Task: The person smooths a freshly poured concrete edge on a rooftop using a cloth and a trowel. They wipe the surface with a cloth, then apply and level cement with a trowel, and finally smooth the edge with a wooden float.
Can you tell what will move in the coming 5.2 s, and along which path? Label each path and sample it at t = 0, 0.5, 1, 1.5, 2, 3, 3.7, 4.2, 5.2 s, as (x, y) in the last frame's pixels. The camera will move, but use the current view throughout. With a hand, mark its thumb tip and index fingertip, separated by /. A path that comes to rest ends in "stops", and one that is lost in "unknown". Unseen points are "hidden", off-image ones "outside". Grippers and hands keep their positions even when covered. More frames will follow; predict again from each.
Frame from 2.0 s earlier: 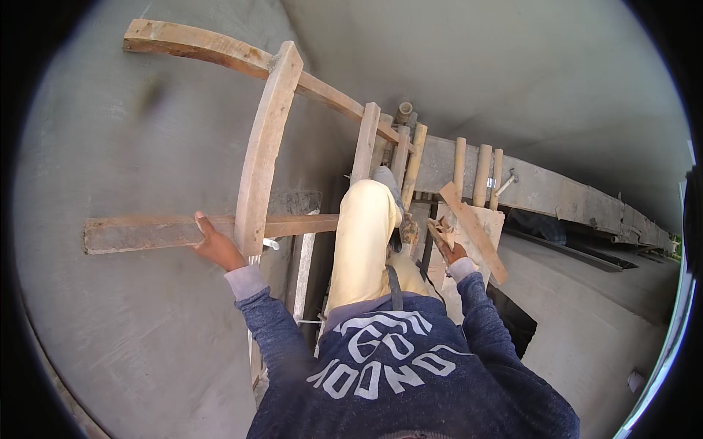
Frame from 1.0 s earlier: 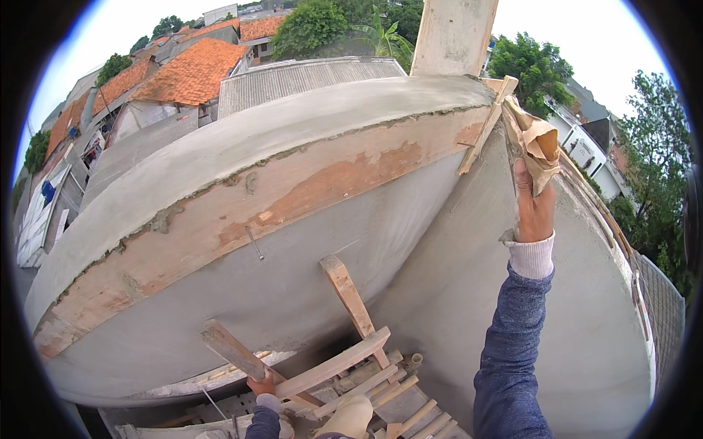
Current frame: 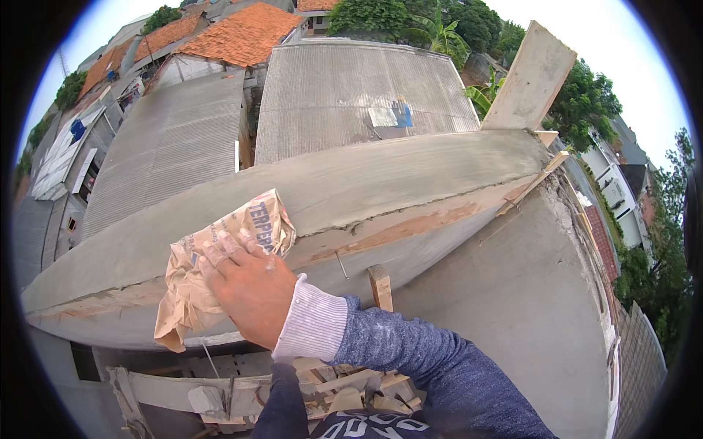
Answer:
crumpled brown cement bag paper: (220, 258) (181, 164) (71, 260) (172, 239) (62, 260) (75, 246) (65, 246) (68, 243) (98, 262)
left hand: (285, 327)/(279, 322) (298, 325)/(285, 322) (303, 320)/(289, 316) (306, 319)/(292, 313) (310, 318)/(294, 311) (310, 315)/(294, 308) (311, 317)/(295, 309) (312, 315)/(297, 308) (304, 319)/(291, 312)
right hand: (232, 294)/(208, 255) (208, 165)/(185, 161) (79, 261)/(76, 253) (186, 241)/(163, 243) (68, 271)/(71, 256) (82, 249)/(84, 244) (74, 255)/(74, 243) (74, 253)/(79, 238) (112, 266)/(105, 263)

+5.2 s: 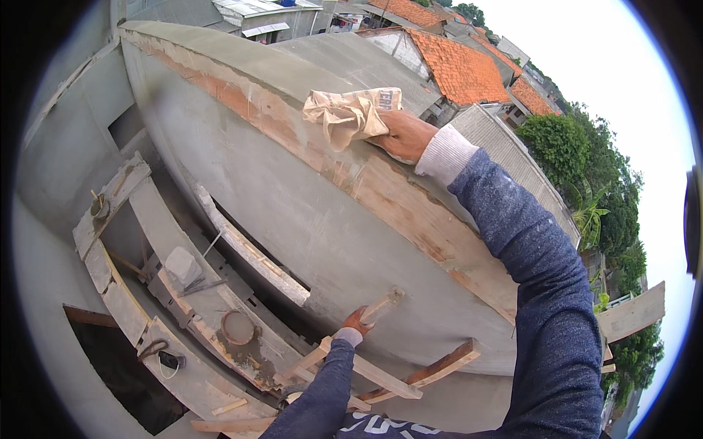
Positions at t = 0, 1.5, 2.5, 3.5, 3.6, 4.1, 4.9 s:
crumpled brown cement bag paper: (351, 114) (547, 311) (303, 102) (570, 316) (542, 283) (605, 303) (597, 330)
left hand: (374, 322)/(368, 308) (361, 322)/(356, 309) (352, 317)/(347, 304) (356, 318)/(349, 304) (360, 322)/(353, 306) (341, 310)/(330, 297) (339, 315)/(323, 302)
right hand: (367, 138)/(353, 123) (552, 333)/(550, 302) (319, 131)/(305, 113) (558, 327)/(562, 323) (529, 298)/(534, 291) (594, 318)/(609, 304) (596, 348)/(598, 341)

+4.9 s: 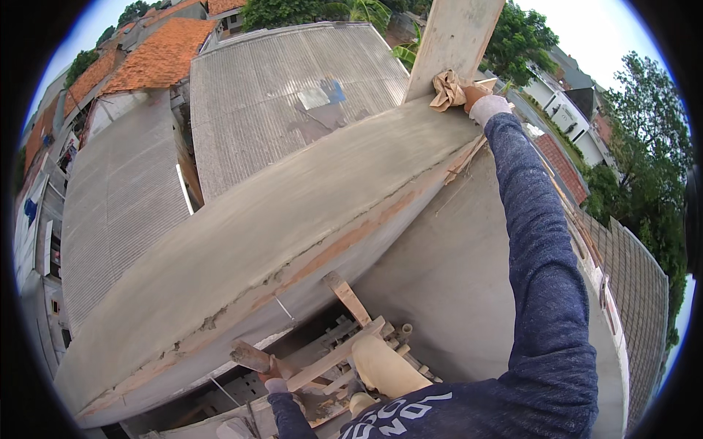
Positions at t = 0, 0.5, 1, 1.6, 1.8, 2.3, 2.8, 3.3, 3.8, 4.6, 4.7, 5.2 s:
crumpled brown cement bag paper: (448, 91) (431, 122) (474, 47) (471, 86) (455, 94) (447, 66) (411, 96) (398, 67) (475, 65) (342, 129) (341, 146) (412, 108)
right hand: (470, 106)/(465, 95) (445, 141)/(446, 138) (490, 81)/(494, 78) (463, 95)/(473, 103) (453, 109)/(464, 118) (468, 96)/(471, 73) (411, 116)/(419, 111) (426, 95)/(420, 69) (469, 87)/(474, 84) (368, 142)/(369, 132) (352, 166)/(348, 147) (407, 124)/(416, 120)

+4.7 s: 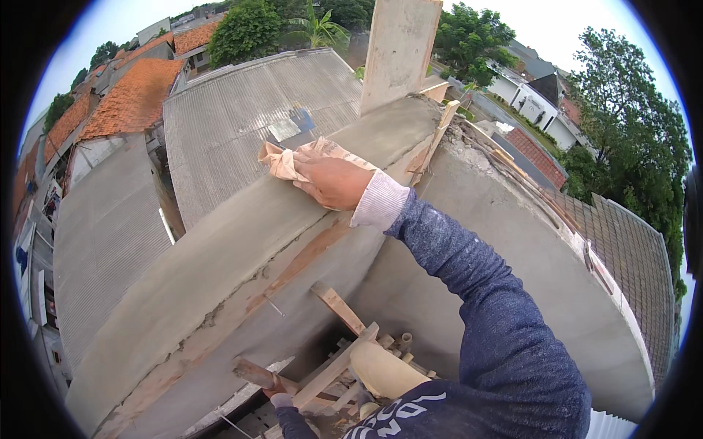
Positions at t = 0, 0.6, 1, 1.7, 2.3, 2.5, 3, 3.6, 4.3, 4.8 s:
crumpled brown cement bag paper: (302, 160) (361, 117) (180, 305) (154, 277) (206, 209) (169, 316) (151, 302) (172, 245) (399, 116) (98, 381)
left hand: (275, 370)/(267, 374) (275, 367)/(266, 370) (277, 366)/(265, 368) (283, 363)/(270, 363) stops
right hand: (314, 175)/(309, 160) (358, 132)/(367, 128) (197, 320)/(160, 302) (160, 308)/(143, 286) (206, 241)/(198, 220) (196, 328)/(167, 311) (173, 322)/(153, 302) (172, 278)/(168, 258) (393, 130)/(396, 120) (122, 401)/(105, 388)

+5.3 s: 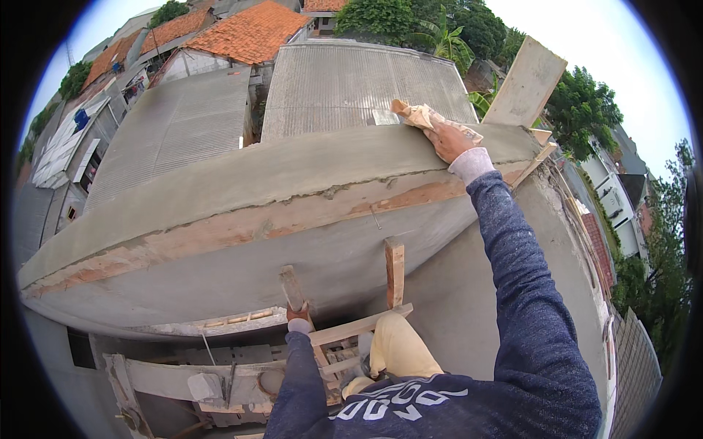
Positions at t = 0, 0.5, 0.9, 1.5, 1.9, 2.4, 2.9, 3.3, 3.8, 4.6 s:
crumpled brown cement bag paper: (433, 120) (326, 146) (267, 297) (542, 169) (513, 121) (340, 84) (176, 184) (155, 193) (93, 219) (94, 220)
left hand: (305, 304)/(292, 299) (312, 303)/(298, 295) (309, 307)/(293, 301) (301, 302)/(287, 306) (293, 297)/(276, 303) (215, 239)/(199, 248) (226, 233)/(206, 242) (237, 230)/(211, 235) (243, 231)/(210, 235) (249, 239)/(207, 238)
right hand: (422, 135)/(424, 124) (325, 171)/(324, 151) (312, 319)/(287, 293) (564, 168)/(555, 164) (532, 120)/(520, 120) (367, 95)/(346, 85) (205, 175)/(171, 176) (164, 211)/(150, 195) (98, 236)/(95, 226) (99, 237)/(95, 227)

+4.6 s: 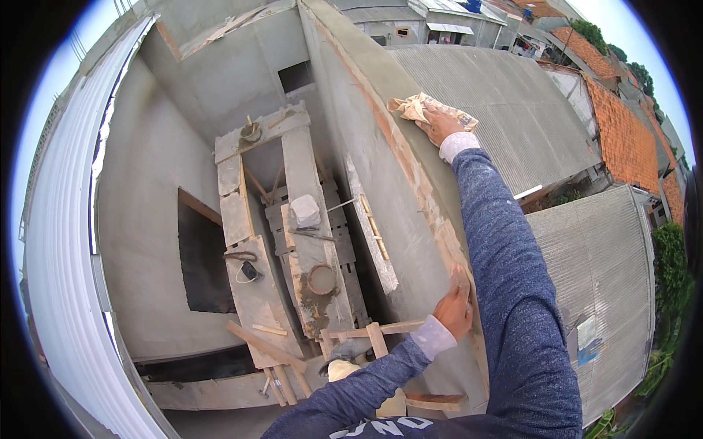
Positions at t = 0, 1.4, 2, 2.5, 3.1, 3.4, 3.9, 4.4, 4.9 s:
crumpled brown cement bag paper: (431, 111) (542, 146) (412, 142) (530, 400) (499, 313) outside (519, 403) (503, 339) (547, 432)
left hand: (465, 302)/(459, 265) (460, 306)/(457, 264) (463, 309)/(458, 268) (453, 308)/(453, 277) (444, 293)/(446, 279) (437, 290)/(436, 279) (433, 273)/(431, 263) (436, 269)/(437, 255) (440, 274)/(436, 266)
right hand: (419, 124)/(424, 112) (543, 175)/(541, 147) (421, 164)/(411, 144) (520, 414)/(525, 391) (478, 333)/(493, 306) outside (497, 410)/(523, 399) (484, 348)/(508, 330) (532, 424)/(547, 421)

